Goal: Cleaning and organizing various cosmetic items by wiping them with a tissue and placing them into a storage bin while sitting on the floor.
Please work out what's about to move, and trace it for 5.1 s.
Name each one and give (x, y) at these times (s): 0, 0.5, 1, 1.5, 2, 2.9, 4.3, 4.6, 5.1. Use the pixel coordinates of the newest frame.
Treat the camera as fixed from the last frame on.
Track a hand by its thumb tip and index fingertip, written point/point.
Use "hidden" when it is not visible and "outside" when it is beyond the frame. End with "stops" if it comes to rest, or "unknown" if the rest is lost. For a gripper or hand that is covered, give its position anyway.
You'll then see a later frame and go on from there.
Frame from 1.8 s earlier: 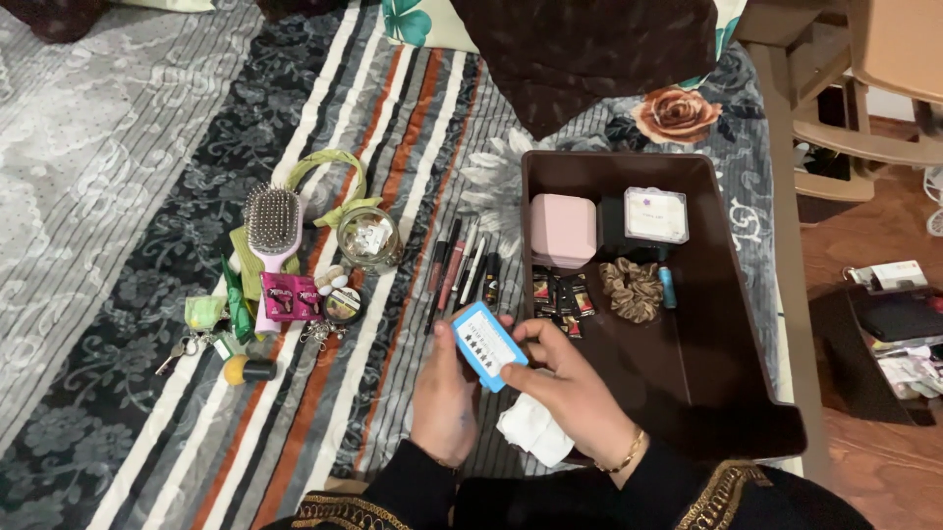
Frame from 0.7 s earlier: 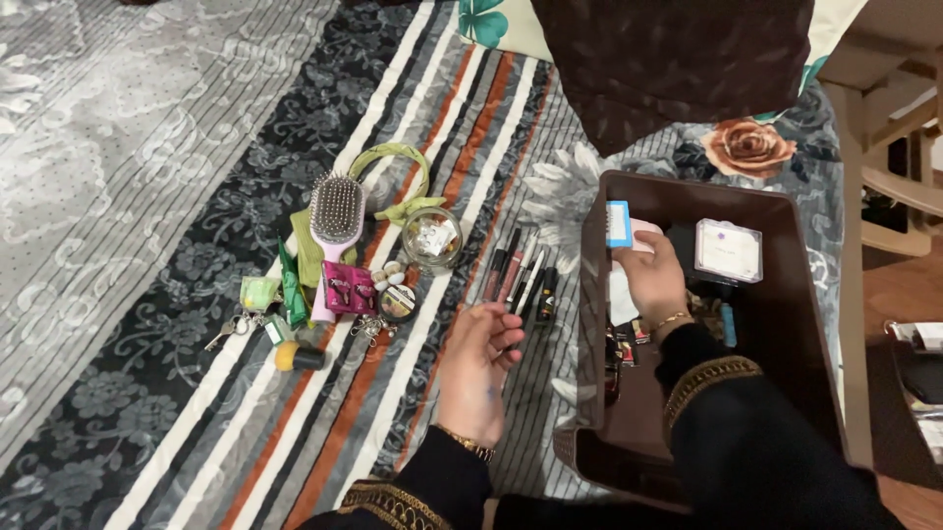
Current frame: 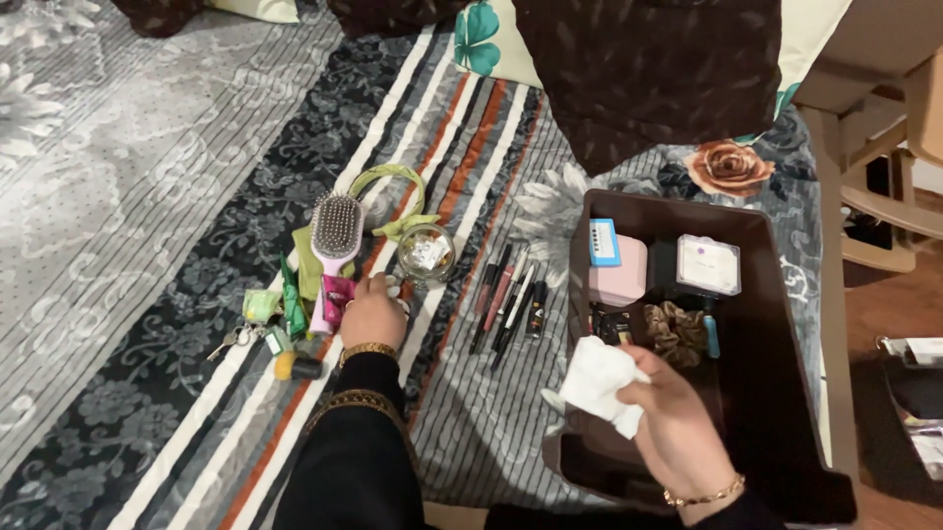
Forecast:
white tissue: (604, 383) (597, 371) (563, 418) (557, 415) (581, 402) (575, 397) (572, 409) (545, 416) (584, 392)
bunch of small white-capped bottles: (392, 286) (422, 293) (480, 334) (555, 386) (551, 380) hidden hidden hidden (556, 414)
left hand: (386, 304)/(380, 276) (415, 294)/(402, 280) (568, 406)/(561, 367) (528, 376)/(540, 359) (547, 389)/(540, 346) (553, 386)/(548, 398) (539, 381)/(564, 398) (516, 362)/(547, 392) (531, 370)/(564, 391)
right hand: (616, 395)/(608, 352) (609, 379)/(601, 351) (581, 443)/(563, 426) (568, 430)/(556, 426) (580, 402)/(568, 390) (573, 397)/(573, 386) (565, 409)/(560, 399) (551, 431)/(536, 418) (587, 392)/(575, 381)

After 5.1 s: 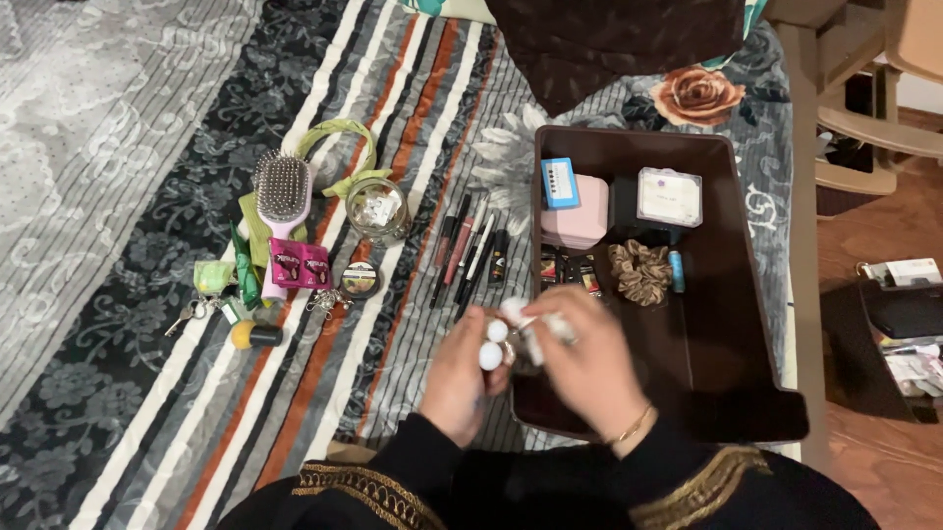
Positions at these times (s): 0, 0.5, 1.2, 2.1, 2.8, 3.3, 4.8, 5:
white tissue: (533, 327) (548, 384) hidden (628, 301) (574, 415) (536, 426) (540, 404) (548, 380)
bunch of small white-capped bottles: (495, 346) (507, 315) (642, 269) hidden (639, 264) stops
small round black jar: (358, 281) (358, 281) (358, 281) hidden (558, 360) (523, 362) (523, 347) (519, 350)
round black jar lid with label: (358, 277) (358, 277) (358, 277) hidden (544, 361) (515, 362) (477, 337) (485, 340)
left hand: (477, 308)/(514, 327) (502, 317)/(515, 308) (507, 332)/(514, 307) (391, 286)/(368, 249) (568, 387)/(546, 312) (530, 384)/(512, 332) (446, 306)/(484, 323) (465, 318)/(491, 317)
right hand: (537, 327)/(525, 317) (508, 335)/(508, 335) (662, 271)/(667, 281) (624, 273)/(619, 258) (569, 324)/(524, 326) (529, 345)/(496, 326) (544, 349)/(496, 325) (505, 380)/(510, 317)

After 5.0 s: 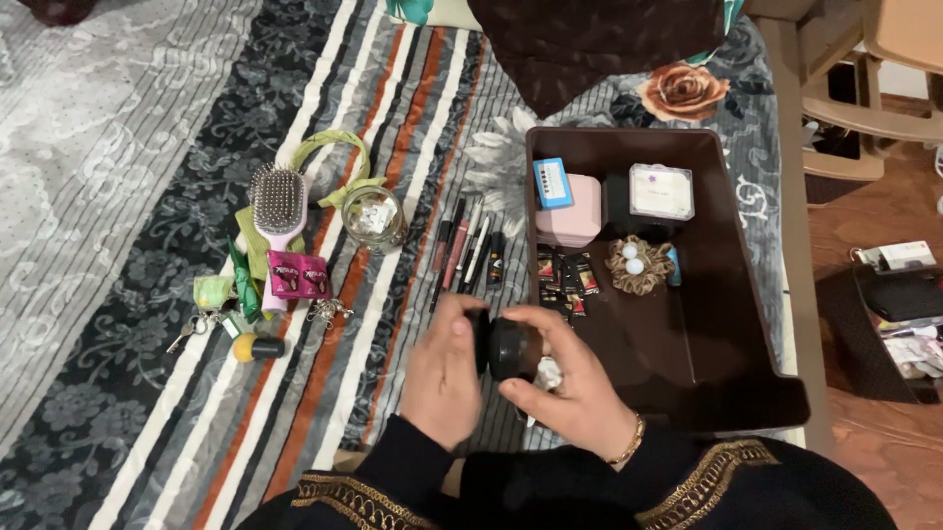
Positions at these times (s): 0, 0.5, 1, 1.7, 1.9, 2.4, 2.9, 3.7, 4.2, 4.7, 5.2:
white tissue: (545, 378) (548, 371) (545, 377) (543, 385) (541, 389) (533, 421) (524, 405) (546, 422) (565, 388) (551, 372) (544, 392)
small round black jar: (514, 349) (516, 348) (511, 352) (507, 355) (508, 354) (507, 352) (501, 358) (527, 343) (510, 329) (507, 342) (505, 368)
round black jar lid with label: (480, 340) (496, 342) (492, 348) (492, 351) (494, 351) (498, 351) (490, 357) (521, 341) (509, 321) (516, 343) (514, 369)
left hand: (460, 320)/(486, 318) (481, 343)/(499, 311) (473, 343)/(495, 317) (486, 372)/(497, 327) (491, 377)/(500, 331) (497, 375)/(499, 327) (480, 363)/(502, 336) (551, 366)/(509, 311) (533, 363)/(504, 296) (483, 336)/(520, 314) (495, 369)/(511, 355)
right hand: (502, 380)/(505, 317) (500, 379)/(508, 312) (499, 382)/(502, 320) (501, 385)/(500, 328) (500, 382)/(497, 332) (509, 369)/(497, 346) (501, 391)/(503, 322) (554, 330)/(525, 355) (544, 345)/(534, 269) (510, 388)/(511, 311) (503, 406)/(511, 331)

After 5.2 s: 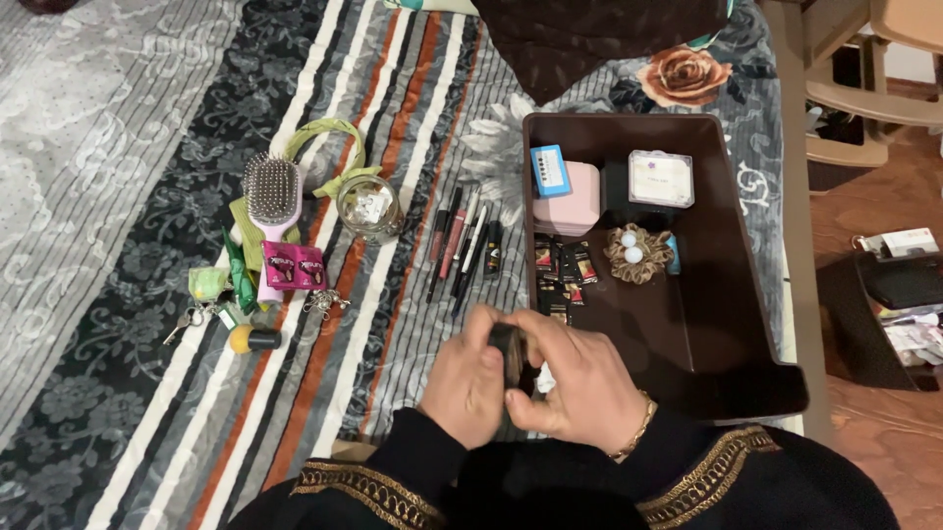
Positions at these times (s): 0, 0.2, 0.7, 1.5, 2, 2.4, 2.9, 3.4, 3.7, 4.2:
white tissue: (545, 378) (557, 341) (527, 324) (499, 370) (502, 332) (565, 305) (561, 299) (571, 298) (522, 334) (553, 314)
small round black jar: (505, 353) (504, 338) (502, 339) (492, 328) (501, 333) (506, 336) (497, 325) (500, 330) (499, 342) (500, 338)
round black jar lid with label: (514, 355) (511, 337) (510, 340) hidden hidden (514, 339) (504, 328) (507, 330) (505, 333) (501, 337)
left hand: (496, 355)/(512, 342) (477, 322)/(512, 321) (475, 315)/(514, 313) (456, 326)/(513, 335) (533, 355)/(527, 316) (523, 352)/(528, 313) (519, 322)/(519, 296) (505, 314)/(524, 307) (481, 306)/(519, 314) (483, 305)/(517, 314)
right hand: (504, 392)/(511, 318) (570, 337)/(538, 289) (563, 319)/(558, 311) (498, 378)/(485, 357) (512, 356)/(503, 358) (580, 279)/(570, 269) (564, 292)/(561, 275) (571, 292)/(559, 278) (521, 335)/(511, 345) (542, 299)/(552, 280)

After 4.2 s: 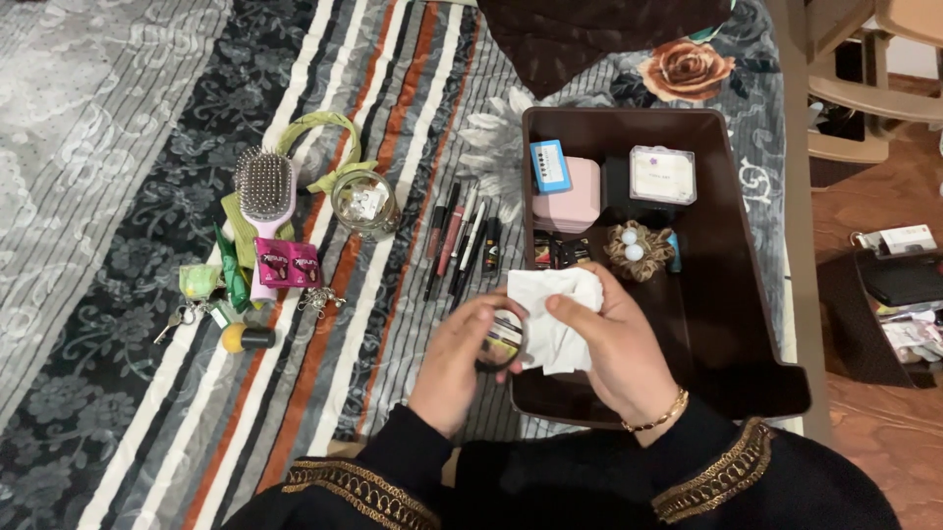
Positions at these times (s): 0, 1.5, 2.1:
white tissue: (554, 315) (537, 293) (522, 289)
small round black jar: (500, 340) (490, 338) (465, 323)
round black jar lid with label: (501, 339) (493, 335) (466, 319)
left hand: (483, 307)/(517, 315) (483, 300)/(520, 306) (450, 283)/(496, 286)
right hand: (542, 301)/(553, 280) (540, 303)/(559, 260) (544, 316)/(535, 268)

